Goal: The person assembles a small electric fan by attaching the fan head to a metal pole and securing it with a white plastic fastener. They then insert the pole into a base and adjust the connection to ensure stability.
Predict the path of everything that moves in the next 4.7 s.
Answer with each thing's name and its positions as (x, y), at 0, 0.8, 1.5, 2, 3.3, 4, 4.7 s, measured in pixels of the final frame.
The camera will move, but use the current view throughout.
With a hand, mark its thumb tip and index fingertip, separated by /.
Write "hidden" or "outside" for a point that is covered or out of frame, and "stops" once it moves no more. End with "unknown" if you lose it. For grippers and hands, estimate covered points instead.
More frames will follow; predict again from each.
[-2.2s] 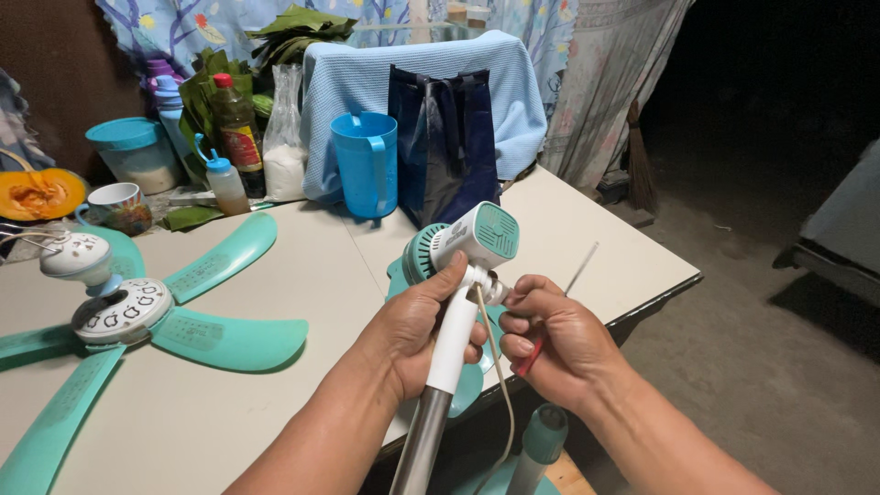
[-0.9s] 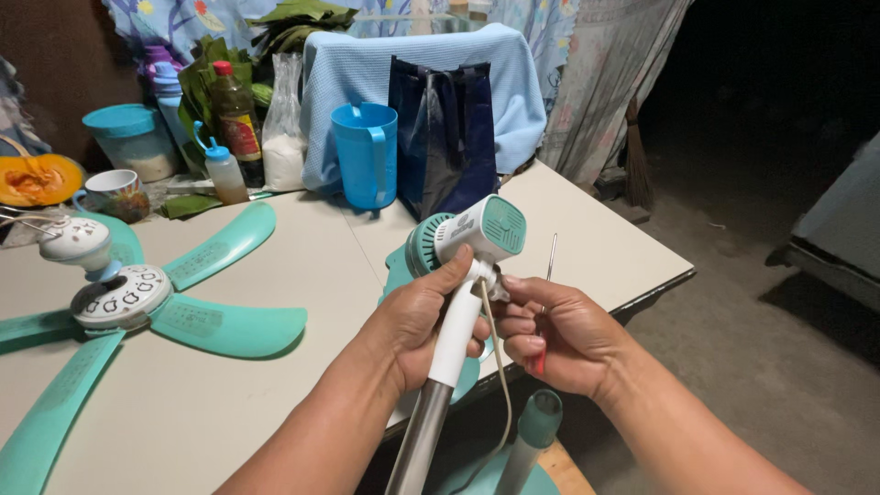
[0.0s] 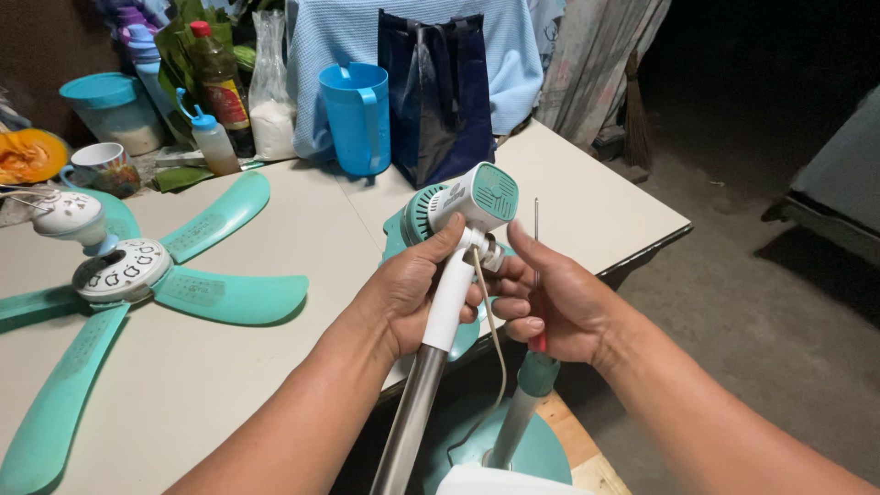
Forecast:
teal and white fan motor head: (461, 205) (460, 208) (460, 209) (467, 208) (429, 227) (422, 265) (419, 254)
metal pole with white end: (429, 364) (428, 368) (432, 359) (435, 359) (405, 356) (388, 372) hidden
white plastic knob bolt: (492, 256) (490, 259) (493, 259) (499, 257) (458, 267) (431, 297) (428, 286)
red-handled screwdriver: (538, 286) (534, 288) (533, 283) (543, 283) (499, 289) (468, 287) (458, 288)
left hand: (454, 211)/(482, 255) (450, 216)/(477, 258) (452, 215)/(479, 257) (458, 216)/(488, 261) (426, 236)/(453, 271) (408, 278)/(427, 300) (425, 274)/(410, 284)
right hand: (512, 229)/(494, 274) (505, 240)/(496, 281) (504, 236)/(493, 281) (522, 236)/(498, 286) (472, 251)/(464, 279) (429, 301)/(443, 296) (425, 287)/(438, 288)

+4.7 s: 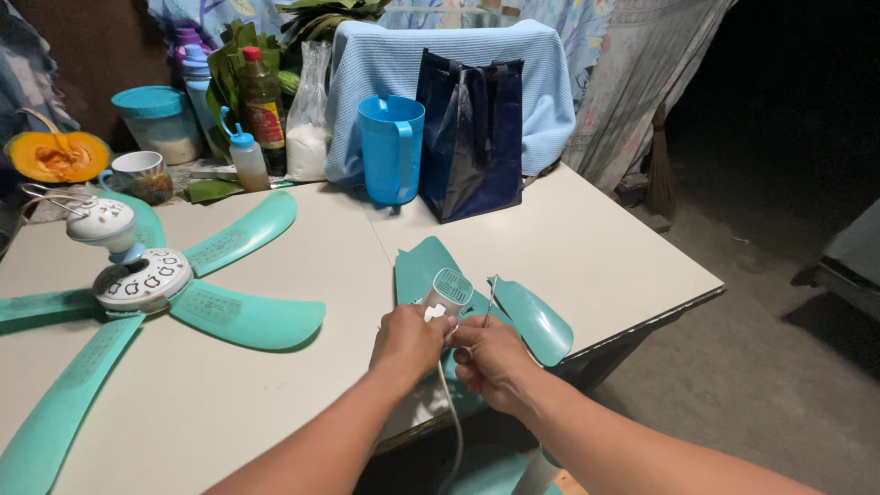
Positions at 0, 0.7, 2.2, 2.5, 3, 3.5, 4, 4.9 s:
teal and white fan motor head: (445, 297) (443, 298) (441, 319) (467, 263) (494, 242) (522, 232) (559, 217) (624, 222)
metal pole with white end: hidden hidden (365, 404) (382, 370) (384, 356) (402, 349) (384, 353) (423, 341)
white plastic knob bolt: (452, 331) (451, 334) (488, 348) (495, 330) (511, 317) (529, 310) (564, 308) (632, 304)
red-handled screwdriver: (483, 337) (480, 347) (507, 339) (517, 356) (519, 356) hidden hidden (689, 295)
left hand: (451, 319)/(434, 327) (443, 319)/(421, 325) (421, 284)/(406, 295) (406, 234)/(418, 249) (431, 194)/(449, 219) (436, 212)/(469, 198) (435, 215)/(474, 199) (494, 230)/(496, 211)
right hand: (449, 333)/(462, 335) (451, 331)/(455, 334) (479, 296)/(469, 329) (543, 260)/(478, 314) (553, 251)/(497, 290) (589, 242)/(515, 274) (637, 235)/(542, 239) (707, 234)/(611, 253)

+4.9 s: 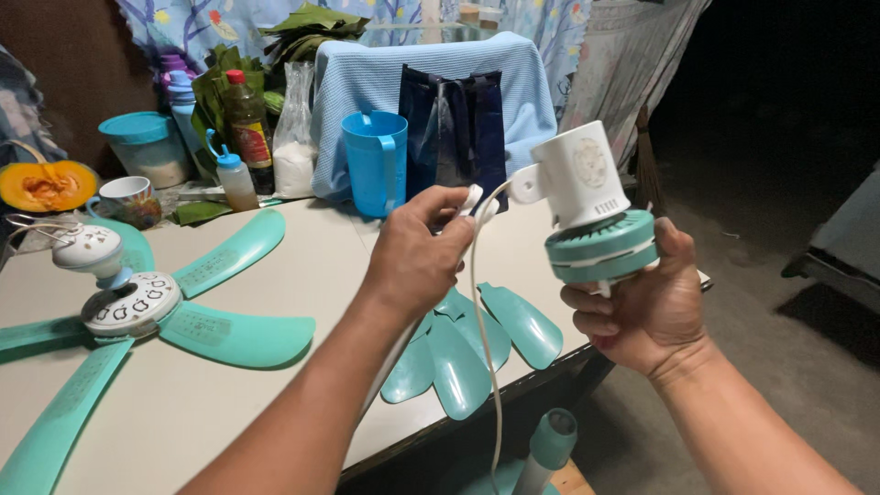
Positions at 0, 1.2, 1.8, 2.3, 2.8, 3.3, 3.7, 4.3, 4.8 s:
teal and white fan motor head: (591, 209) (604, 190) (574, 183) (577, 193) (571, 210) (562, 231) (551, 250) (554, 267) (549, 265)
metal pole with white end: (406, 337) (437, 233) (469, 250) (465, 254) (471, 251) (475, 255) (468, 262) (449, 382) (441, 384)
white plastic knob bolt: (604, 287) (639, 271) (624, 261) (628, 269) (626, 281) (617, 297) (601, 312) (608, 324) (609, 319)
red-handled screwdriver: (656, 275) (667, 253) (652, 255) (656, 259) (656, 266) (643, 281) (625, 298) stops
left hand: (469, 224)/(471, 207) (462, 222)/(467, 192) (487, 245)/(497, 208) (484, 247)/(492, 215) (487, 254)/(494, 216) (486, 257)/(493, 223) (490, 249)/(489, 237) (496, 268)/(488, 268) (474, 254)/(490, 286)
right hand: (667, 215)/(582, 241) (689, 179)/(612, 229) (650, 166)/(596, 237) (644, 179)/(594, 244) (636, 194)/(594, 258) (628, 209)/(593, 280) (610, 229)/(584, 297) (608, 243)/(587, 311) (605, 237)/(598, 307)

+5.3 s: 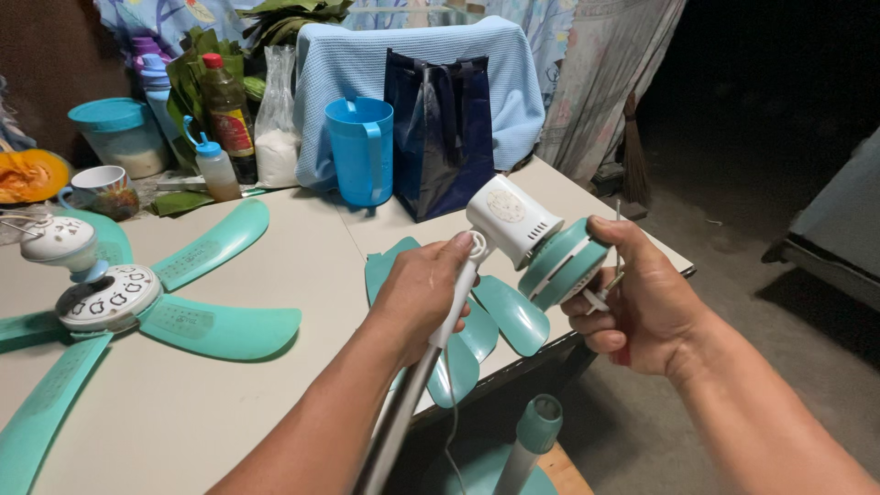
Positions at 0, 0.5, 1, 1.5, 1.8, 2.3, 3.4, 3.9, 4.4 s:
teal and white fan motor head: (539, 242) (524, 229) (492, 185) (495, 188) (503, 196) (510, 195) (539, 234) (542, 240) (544, 233)
metal pole with white end: (424, 364) (428, 368) (410, 353) (414, 354) (421, 358) (424, 360) (442, 368) (443, 374) (447, 374)
white plastic knob bolt: (597, 301) (615, 274) (520, 277) (486, 265) (491, 266) (484, 268) hidden hidden hidden
red-handled screwdriver: (619, 289) (638, 261) (560, 297) (518, 304) (518, 309) (520, 314) hidden hidden hidden
left hand: (466, 239)/(479, 271) (453, 239)/(473, 267) (426, 216)/(443, 244) (427, 219)/(449, 247) (434, 224)/(456, 253) (440, 229)/(461, 262) (456, 242)/(482, 267) (459, 248)/(486, 275) (465, 244)/(490, 269)
right hand: (599, 216)/(582, 286) (625, 185)/(585, 269) (531, 264)/(522, 269) (500, 245)/(479, 250) (503, 246)/(494, 265) (501, 258)/(492, 269) (510, 269)/(508, 279) (505, 274)/(510, 285) (514, 269)/(502, 296)

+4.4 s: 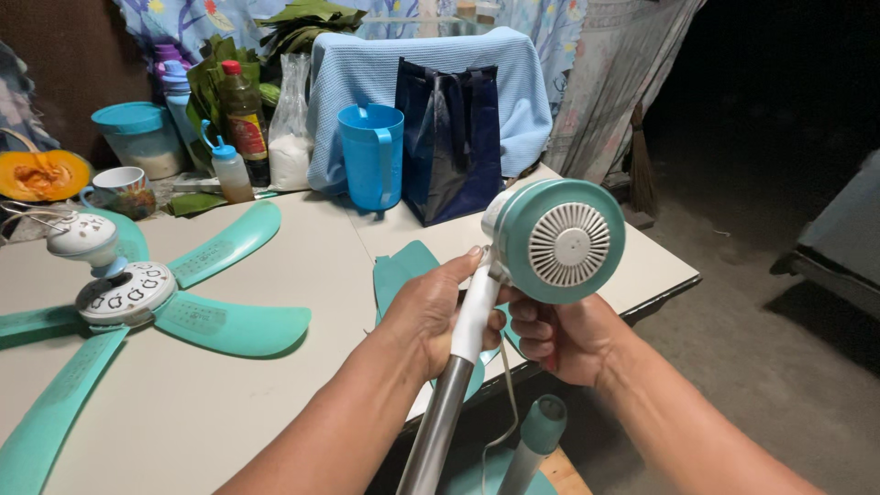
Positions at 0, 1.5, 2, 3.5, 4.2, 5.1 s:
teal and white fan motor head: (553, 238) (566, 273) (560, 261) (559, 257) (571, 275) (554, 264)
metal pole with white end: (455, 374) (466, 384) (462, 381) (463, 384) (465, 389) (459, 385)
left hand: (475, 248)/(499, 273) (482, 272)/(505, 299) (480, 263)/(506, 296) (481, 272)/(511, 296) (480, 280)/(509, 304) (471, 276)/(502, 298)
right hand: (522, 273)/(511, 299) (532, 311)/(524, 320) (529, 306)/(511, 322) (531, 305)/(516, 319) (530, 303)/(526, 324) (523, 308)/(512, 318)

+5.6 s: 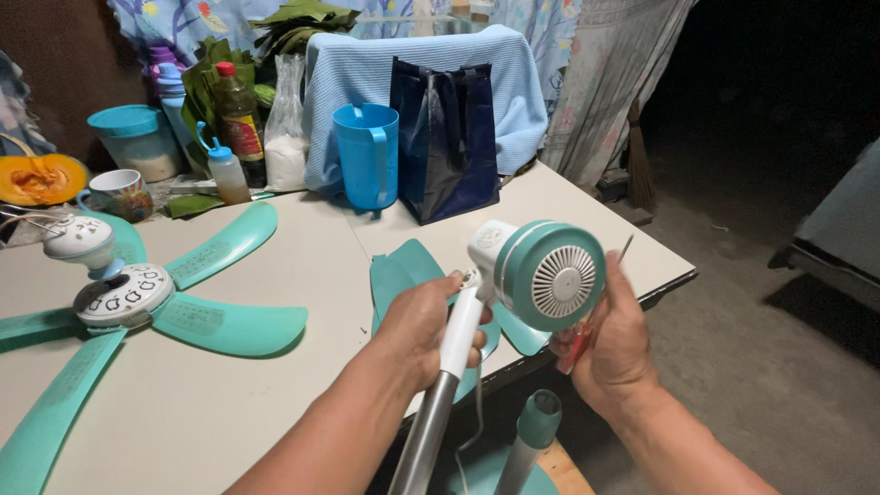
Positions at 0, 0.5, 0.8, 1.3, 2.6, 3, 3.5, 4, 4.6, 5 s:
teal and white fan motor head: (536, 271) (531, 265) (536, 253) (537, 243) (515, 214) (521, 222) (536, 243) (547, 223) (502, 183) (525, 177)
metal pole with white end: (445, 384) (446, 389) (457, 395) (454, 391) (444, 393) (441, 395) (432, 408) (431, 402) (437, 385) (446, 381)
white plastic knob bolt: hidden hidden hidden hidden (500, 292) (503, 297) (505, 309) (509, 292) (515, 271) (529, 267)
red-handled screwdriver: (586, 323) (595, 288) (610, 263) (614, 255) (550, 340) (543, 348) (542, 361) (555, 343) hidden hidden
left hand: (453, 275)/(478, 299) (454, 285)/(481, 306) (466, 291)/(493, 312) (500, 280)/(499, 308) (486, 274)/(493, 308) (498, 267)/(489, 310) (498, 288)/(491, 312) (508, 276)/(494, 303) (495, 237)/(508, 277) (485, 262)/(518, 263)
right hand: (602, 263)/(568, 295) (565, 241)/(555, 261) (570, 216)/(556, 252) (603, 203)/(561, 241) (519, 284)/(514, 308) (514, 285)/(513, 311) (515, 302)/(514, 322) (522, 286)/(525, 305) (519, 275)/(521, 274) (533, 269)/(540, 284)

